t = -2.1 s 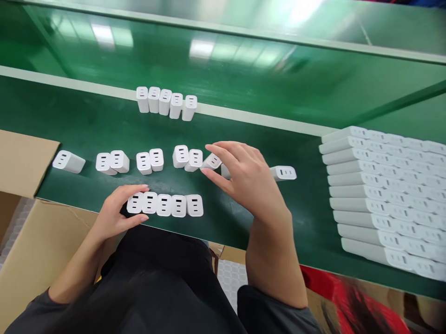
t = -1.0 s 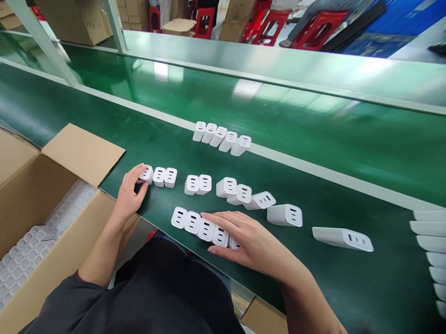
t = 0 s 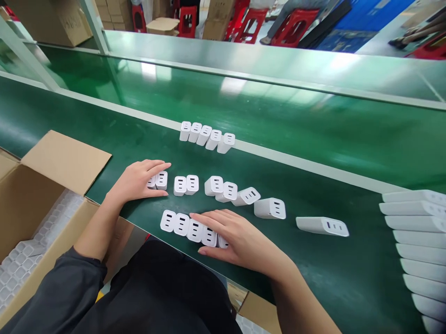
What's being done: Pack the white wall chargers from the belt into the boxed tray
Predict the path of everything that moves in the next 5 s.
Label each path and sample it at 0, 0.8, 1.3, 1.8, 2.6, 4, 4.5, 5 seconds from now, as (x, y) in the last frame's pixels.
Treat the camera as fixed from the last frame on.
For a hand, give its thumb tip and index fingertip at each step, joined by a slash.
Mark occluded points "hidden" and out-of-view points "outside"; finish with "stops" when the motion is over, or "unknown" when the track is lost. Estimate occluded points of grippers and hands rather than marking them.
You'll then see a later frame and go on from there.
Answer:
bunch of four white chargers: (160, 180) (176, 182) (184, 180) (185, 176) stops
bunch of four white chargers: (220, 189) (220, 189) (224, 188) (229, 187) stops
white charger: (323, 225) (323, 225) (323, 225) (317, 225) (283, 216) (285, 224) (286, 220) (285, 220)
left hand: (167, 193)/(169, 166) (187, 194)/(190, 172) (193, 192)/(200, 173) (190, 184)/(199, 162) (188, 183)/(197, 162) stops
right hand: (201, 247)/(191, 217) (241, 197)/(243, 174) (230, 202)/(230, 179) (318, 222)/(302, 205) (288, 226)/(276, 185) (299, 204)/(284, 205) (295, 205)/(280, 211) (286, 210)/(275, 206)

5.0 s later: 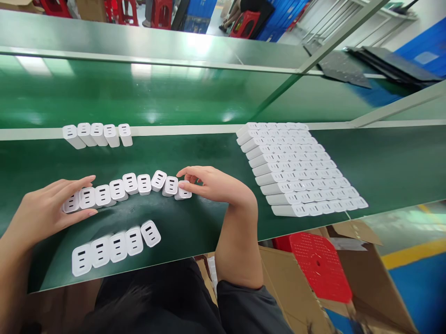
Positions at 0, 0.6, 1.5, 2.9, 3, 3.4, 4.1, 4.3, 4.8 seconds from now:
row of five white chargers: (118, 246) (118, 246) (118, 246) (113, 244) (116, 241) (193, 215) (219, 180) (217, 158) (235, 127)
bunch of four white chargers: (137, 184) (137, 184) (137, 185) (128, 194) stops
white charger: (170, 186) (170, 186) (157, 183) (164, 182) stops
white charger: (184, 190) (183, 185) (169, 183) (175, 179) stops
left hand: (92, 204)/(92, 178) (92, 204)/(93, 178) (95, 207)/(94, 179) (99, 258)/(97, 223) (106, 252)/(107, 222) (191, 228)/(197, 200) (221, 189)/(213, 153) (221, 188)/(212, 153) (220, 183)/(211, 152)
right hand: (179, 183)/(178, 180) (174, 198)/(169, 176) (162, 189)/(151, 172) (109, 267)/(103, 226) (112, 263)/(107, 225) (191, 225)/(193, 199) (217, 191)/(210, 173) (218, 168)/(214, 150) (231, 131)/(235, 116)

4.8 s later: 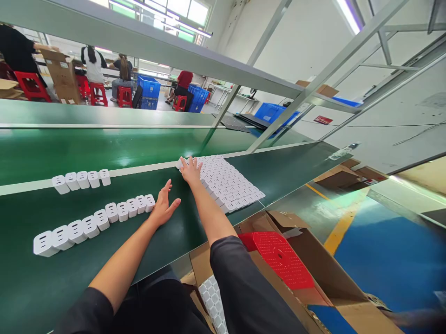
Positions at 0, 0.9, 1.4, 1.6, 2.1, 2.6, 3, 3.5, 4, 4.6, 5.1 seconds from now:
row of five white chargers: (184, 164) (190, 174) (188, 174) (186, 179) (186, 179) (186, 179) (186, 179) hidden hidden hidden hidden
bunch of four white chargers: (70, 235) (70, 235) (70, 235) (70, 235) (70, 235) (80, 234) (50, 254) outside hidden outside outside
left hand: (178, 199)/(170, 181) (181, 201)/(174, 183) (180, 204)/(176, 185) (184, 206)/(181, 187) (130, 220)/(131, 205) (94, 238)/(90, 214) (39, 239)/(62, 231) outside unknown
right hand: (182, 167)/(182, 158) (204, 177)/(200, 170) (185, 178)/(182, 170) (185, 179)/(184, 170) (147, 207)/(139, 194) (151, 202)/(146, 188) (148, 203)/(144, 189) outside unknown

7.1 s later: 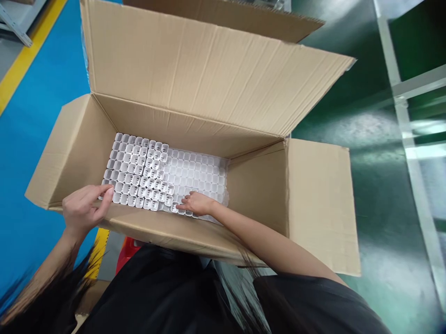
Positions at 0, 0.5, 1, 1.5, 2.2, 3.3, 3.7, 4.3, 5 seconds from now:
bunch of four white chargers: (185, 209) (186, 207) (182, 211) (173, 208) stops
right hand: (191, 209)/(178, 207) (190, 207)/(177, 204) (188, 209)/(175, 208) (179, 204)/(167, 207) (187, 210)/(180, 203) outside/(341, 282) outside outside outside

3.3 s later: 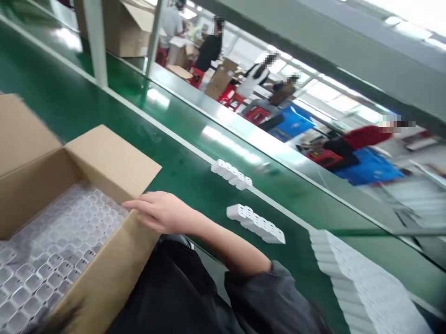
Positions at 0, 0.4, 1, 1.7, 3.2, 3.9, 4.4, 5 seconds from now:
bunch of four white chargers: (248, 218) (248, 218) (257, 219) (259, 221) (82, 240) (89, 247) (55, 236) (48, 246)
right hand: (137, 215)/(121, 206) (262, 227)/(268, 207) (265, 232)/(266, 215) (265, 232)/(276, 216) (79, 238)/(71, 249) (82, 252)/(82, 262) (51, 235)/(45, 249) (44, 249)/(21, 261)

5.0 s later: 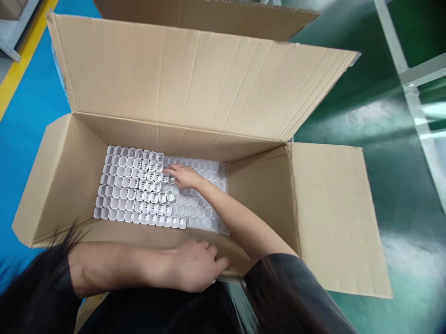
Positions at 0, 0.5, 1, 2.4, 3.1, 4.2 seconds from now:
bunch of four white chargers: (175, 179) (175, 179) (178, 162) hidden hidden hidden
left hand: (215, 280)/(224, 262) (216, 279)/(221, 263) (216, 280)/(221, 264) outside outside outside
right hand: (174, 180)/(162, 173) (173, 179)/(166, 176) (179, 165)/(172, 165) unknown

